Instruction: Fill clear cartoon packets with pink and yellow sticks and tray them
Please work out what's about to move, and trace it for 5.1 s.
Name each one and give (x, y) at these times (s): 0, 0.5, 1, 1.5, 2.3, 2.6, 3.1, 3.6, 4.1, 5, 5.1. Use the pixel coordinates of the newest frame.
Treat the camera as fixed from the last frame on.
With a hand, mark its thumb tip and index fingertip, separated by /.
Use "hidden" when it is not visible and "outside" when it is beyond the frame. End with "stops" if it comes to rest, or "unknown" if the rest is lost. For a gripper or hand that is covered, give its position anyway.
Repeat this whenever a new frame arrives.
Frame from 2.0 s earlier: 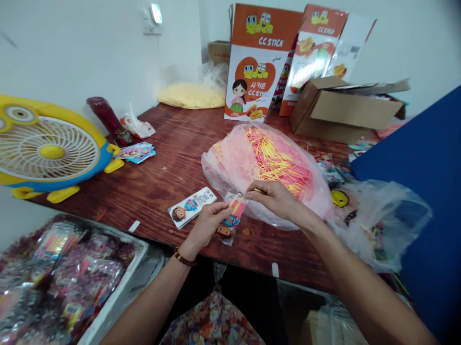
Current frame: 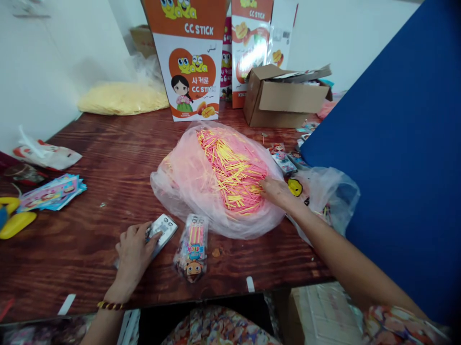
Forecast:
clear cartoon packet: (153, 237) (152, 243) (141, 246) (157, 247) (164, 246) (155, 245) (143, 249) (177, 253) (184, 256) (190, 251) (191, 251)
bunch of mostly yellow sticks: hidden hidden hidden (252, 184) (249, 189) (248, 190) (248, 191) (254, 190) (200, 219) (207, 214) (202, 218)
left hand: (157, 230)/(152, 224) (156, 226)/(154, 222) (146, 229)/(140, 227) (160, 235)/(153, 231) (172, 229)/(170, 230) (152, 227)/(153, 221) (146, 225)/(145, 222) (189, 232)/(186, 236) (192, 238)/(189, 245) (188, 238)/(191, 245) (188, 237)/(191, 243)
right hand: (264, 191)/(261, 188) (262, 189)/(260, 190) (260, 187)/(257, 190) (246, 188)/(246, 189) (245, 190)/(244, 190) (244, 192)/(245, 196) (244, 194)/(246, 195) (248, 189)/(246, 188) (196, 226)/(203, 232) (198, 217)/(192, 215) (193, 221)/(186, 215)

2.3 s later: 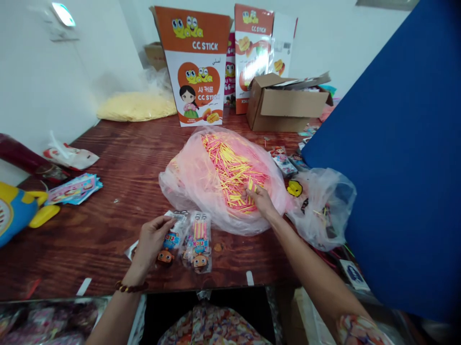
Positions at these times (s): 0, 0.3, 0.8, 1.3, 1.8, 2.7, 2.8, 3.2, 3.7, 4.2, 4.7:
clear cartoon packet: (171, 239) (162, 238) (151, 239) (182, 244) (188, 247) (193, 242) (194, 242) (192, 239) (188, 244) (198, 240) (198, 241)
clear cartoon packet: hidden hidden (146, 243) (146, 243) (146, 243) (146, 243) (146, 243) (146, 243) (146, 243) (146, 243) (161, 231)
bunch of mostly yellow sticks: (250, 188) (250, 189) (249, 190) (254, 188) (202, 213) (208, 208) (203, 211) (191, 229) (187, 235) (197, 231) (199, 231)
left hand: (178, 221)/(176, 223) (161, 220)/(161, 215) (156, 216)/(154, 214) (194, 222)/(190, 227) (196, 228)/(193, 235) (192, 227)/(195, 234) (192, 226)/(195, 233) (190, 223)/(194, 224) (181, 230)/(185, 231) (190, 227)/(194, 230) (162, 226)/(161, 220)
right hand: (246, 188)/(245, 189) (245, 190)/(246, 194) (245, 192)/(247, 193) (248, 186)/(246, 186) (200, 217)/(206, 223) (202, 207)/(197, 206) (197, 211)/(191, 206) (192, 226)/(185, 205) (199, 226)/(202, 231) (220, 215)/(217, 217) (259, 193)/(257, 195)

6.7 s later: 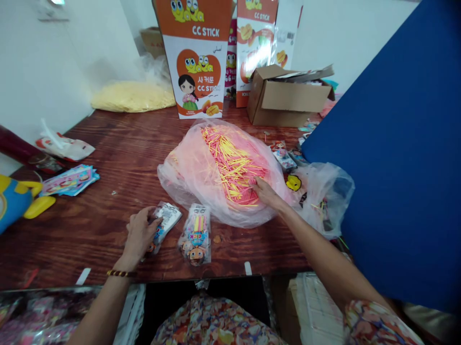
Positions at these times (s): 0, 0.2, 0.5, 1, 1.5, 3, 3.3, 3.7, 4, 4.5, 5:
clear cartoon packet: (158, 228) (157, 229) (155, 230) (146, 230) (160, 234) (173, 238) (175, 236) (177, 232) (178, 229) (174, 223) (183, 235)
bunch of pink sticks: hidden (253, 182) (249, 187) (249, 187) (248, 187) (199, 189) (192, 201) (184, 212) (176, 217) (179, 213) (185, 221)
right hand: (250, 185)/(251, 186) (249, 180)/(250, 183) (243, 187)/(245, 186) (242, 184)/(243, 189) (242, 184)/(243, 187) (187, 180)/(188, 181) (179, 196)/(176, 198) (174, 195)/(164, 201) (180, 186)/(170, 189) (177, 213)/(180, 210) (182, 228)/(187, 229)

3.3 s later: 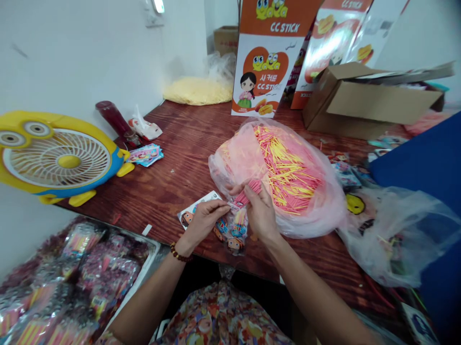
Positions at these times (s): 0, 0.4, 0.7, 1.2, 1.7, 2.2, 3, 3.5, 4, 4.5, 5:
clear cartoon packet: (226, 221) (231, 218) (231, 216) (227, 209) (229, 222) (232, 224) (238, 226) stops
bunch of pink sticks: (248, 194) (238, 202) (233, 204) (229, 202) (231, 210) (234, 215) (239, 219) stops
left hand: (231, 208)/(231, 213) (233, 206)/(233, 207) (228, 202)/(230, 201) (225, 197)/(227, 196) (234, 217)/(232, 217) (236, 224)/(233, 225) (239, 229)/(238, 223) (230, 219)/(226, 211) (201, 202)/(196, 195) (205, 204)/(201, 197) (204, 204)/(203, 197)
right hand: (244, 186)/(241, 187) (241, 184)/(229, 188) (253, 177)/(242, 178) (235, 201)/(236, 199) (234, 216)/(235, 218) (235, 222)/(238, 226) unknown

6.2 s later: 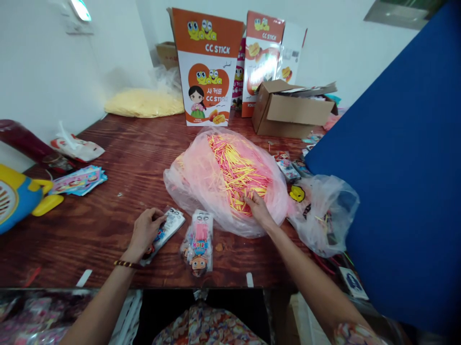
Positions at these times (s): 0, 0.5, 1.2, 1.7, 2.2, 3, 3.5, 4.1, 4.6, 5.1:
clear cartoon packet: (160, 234) (155, 233) (173, 233) (163, 231) (159, 232) (157, 234) (180, 246) (186, 242) (187, 240) (186, 238)
bunch of pink and yellow sticks: (250, 196) (248, 196) (250, 197) (252, 196) (252, 196) (251, 196) (197, 210) (214, 195) (195, 216) (194, 225)
left hand: (165, 215)/(163, 218) (156, 213)/(159, 212) (175, 218)/(170, 215) (165, 214)/(164, 215) (157, 212)/(159, 210) (167, 214)/(161, 212) (191, 228)/(187, 234) (186, 230)/(187, 237) (186, 225)/(190, 226) (187, 222)/(190, 223)
right hand: (244, 196)/(245, 196) (246, 195)/(248, 198) (246, 197)/(247, 198) (248, 194)/(248, 198) (238, 201)/(232, 201) (248, 193)/(249, 193) (192, 216)/(195, 223) (208, 190)/(207, 189) (188, 211)/(183, 200) (186, 207)/(179, 207)

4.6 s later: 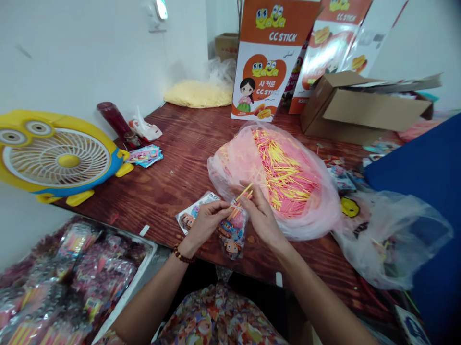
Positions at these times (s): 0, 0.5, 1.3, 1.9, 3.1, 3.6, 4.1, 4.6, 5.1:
clear cartoon packet: (195, 212) (195, 212) (195, 212) (195, 212) (204, 210) stops
bunch of pink and yellow sticks: (239, 203) (237, 211) (230, 209) (233, 220) stops
single yellow stick: (245, 192) (239, 193) (249, 207) (250, 224) hidden hidden hidden hidden hidden
left hand: (233, 209)/(234, 211) (235, 207)/(236, 208) (233, 214)/(233, 212) (231, 228)/(230, 217) (201, 206)/(196, 198) (202, 205)/(198, 199) (204, 206)/(199, 198) (205, 203)/(200, 198) (201, 199)/(201, 202)
right hand: (240, 197)/(235, 186) (241, 193)/(233, 191) (235, 207)/(238, 213) (238, 222)/(240, 229) (278, 195)/(278, 195) (274, 195)/(276, 196) unknown

